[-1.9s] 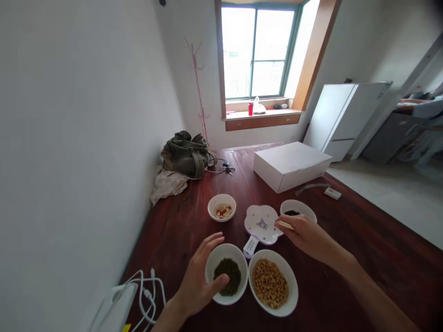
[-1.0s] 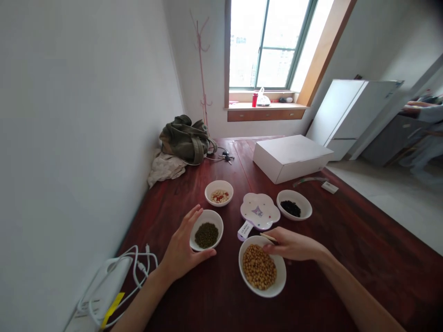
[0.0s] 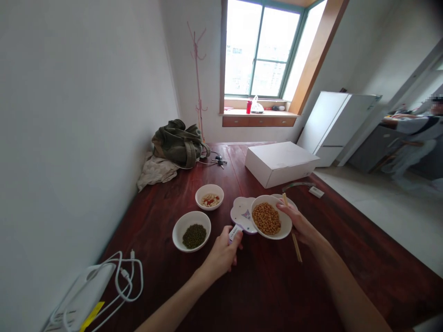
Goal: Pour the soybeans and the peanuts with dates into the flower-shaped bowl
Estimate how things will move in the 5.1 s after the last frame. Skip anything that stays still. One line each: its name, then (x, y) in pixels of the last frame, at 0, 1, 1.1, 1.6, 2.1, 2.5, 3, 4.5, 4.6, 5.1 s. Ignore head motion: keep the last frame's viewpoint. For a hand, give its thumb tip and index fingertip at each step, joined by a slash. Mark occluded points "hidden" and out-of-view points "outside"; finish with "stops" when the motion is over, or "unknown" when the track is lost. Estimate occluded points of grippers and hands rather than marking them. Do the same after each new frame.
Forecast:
white soybean bowl: (271, 218) (236, 251) (233, 251) (233, 247) (233, 251) (234, 253) (238, 244) (260, 215) (258, 217) (254, 209)
flower-shaped bowl with handle: (245, 215) (233, 254) (231, 254) (232, 250) (233, 250) (232, 247) (234, 249) (237, 235) (239, 240) (247, 244)
pair of wooden chopsticks: (292, 229) (253, 241) (251, 251) (252, 256) (255, 267) (258, 268) (265, 261) (272, 204) (271, 205) (271, 207)
left hand: (242, 231)/(239, 234) (222, 275)/(218, 280) (222, 274)/(218, 281) (220, 267)/(214, 282) (221, 268)/(215, 282) (220, 268)/(215, 281) (221, 269)/(214, 281) (221, 272)/(222, 282) (222, 274)/(222, 285) (226, 277)/(224, 289)
right hand: (276, 205)/(270, 205) (246, 245)/(240, 232) (245, 253)/(237, 233) (241, 255)/(237, 234) (241, 267)/(236, 238) (245, 270)/(238, 240) (252, 260)/(246, 231) (265, 202)/(265, 210) (264, 203)/(266, 212) (265, 209)/(262, 211)

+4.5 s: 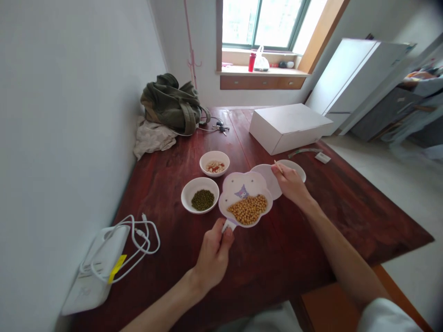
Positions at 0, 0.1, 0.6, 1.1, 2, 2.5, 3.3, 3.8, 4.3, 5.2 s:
flower-shaped bowl with handle: (245, 198) (248, 203) (256, 206) (252, 203) (242, 207) (233, 232) (230, 237) (216, 251) (219, 249) (242, 238)
pair of wooden chopsticks: (280, 169) (278, 171) (277, 173) (274, 176) (369, 264) (338, 292) outside (282, 233) (273, 228) (281, 232)
left hand: (231, 230)/(232, 238) (233, 231)/(232, 240) (237, 234)/(234, 243) (233, 233)/(234, 241) (228, 234)/(227, 242) (218, 265)/(216, 278) (210, 270)/(208, 283) (195, 288)/(192, 306) (199, 286)/(198, 303) (222, 270)/(220, 288)
right hand: (273, 167)/(271, 175) (272, 169)/(271, 177) (272, 175)/(268, 177) (269, 181)/(266, 166) (340, 251)/(331, 262) unknown

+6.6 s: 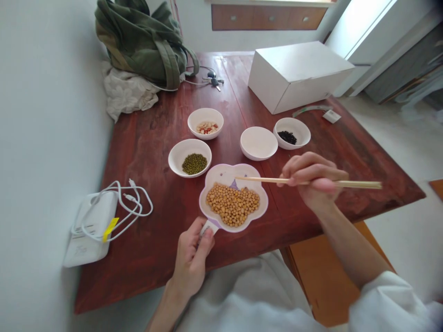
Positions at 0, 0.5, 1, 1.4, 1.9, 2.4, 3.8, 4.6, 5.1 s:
white peanut and date bowl: (206, 124) (206, 124) (206, 124) (206, 124) (206, 124) (206, 124) (245, 152) (213, 191) (218, 178)
flower-shaped bowl with handle: (233, 196) (239, 199) (241, 200) (241, 200) (237, 200) (224, 205) (227, 203) (227, 218) (229, 211)
pair of wooden chopsticks: (305, 182) (281, 181) (276, 178) (276, 176) (293, 176) (309, 150) (271, 128) (241, 202) (251, 194)
left hand: (210, 231)/(212, 236) (215, 231)/(215, 240) (218, 231)/(219, 240) (218, 232)/(219, 239) (214, 230)/(215, 241) (202, 228)/(200, 245) (205, 229)/(209, 242) (204, 236)/(212, 254) (206, 236)/(214, 250)
right hand: (328, 192)/(294, 186) (282, 183)/(271, 183) (272, 185)/(265, 184) (274, 186)/(264, 184) (294, 183)/(286, 184) (344, 127)/(307, 161) (243, 142)/(246, 152) (237, 191)/(216, 167) (239, 182)/(226, 155)

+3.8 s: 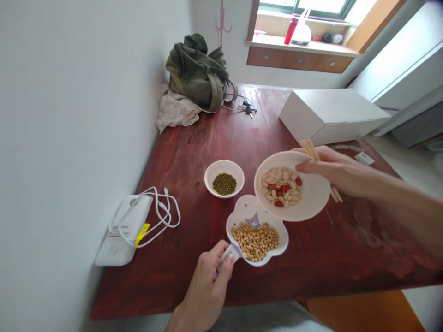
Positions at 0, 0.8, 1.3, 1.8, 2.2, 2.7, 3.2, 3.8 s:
white peanut and date bowl: (291, 186) (254, 219) (265, 209) (279, 154) (256, 154) (256, 151) stops
flower-shaped bowl with handle: (257, 231) (258, 248) (259, 241) (264, 242) (262, 250) (252, 247) (241, 247) (232, 253)
pair of wooden chopsticks: (320, 169) (283, 237) (301, 233) (304, 134) (261, 134) (262, 136) (262, 164) (230, 160)
left hand: (234, 255)/(233, 270) (234, 264)/(237, 285) (236, 264)/(238, 280) (233, 277)/(235, 262) (224, 284)/(226, 261) (219, 281)/(224, 273) (205, 288)/(203, 264) (195, 288)/(195, 269)
right hand: (288, 175)/(287, 185) (275, 223)/(260, 196) (283, 215)/(277, 188) (298, 146)/(293, 139) (263, 149)/(263, 147) (258, 150)/(262, 150) (253, 170)/(269, 176) (239, 171)/(237, 170)

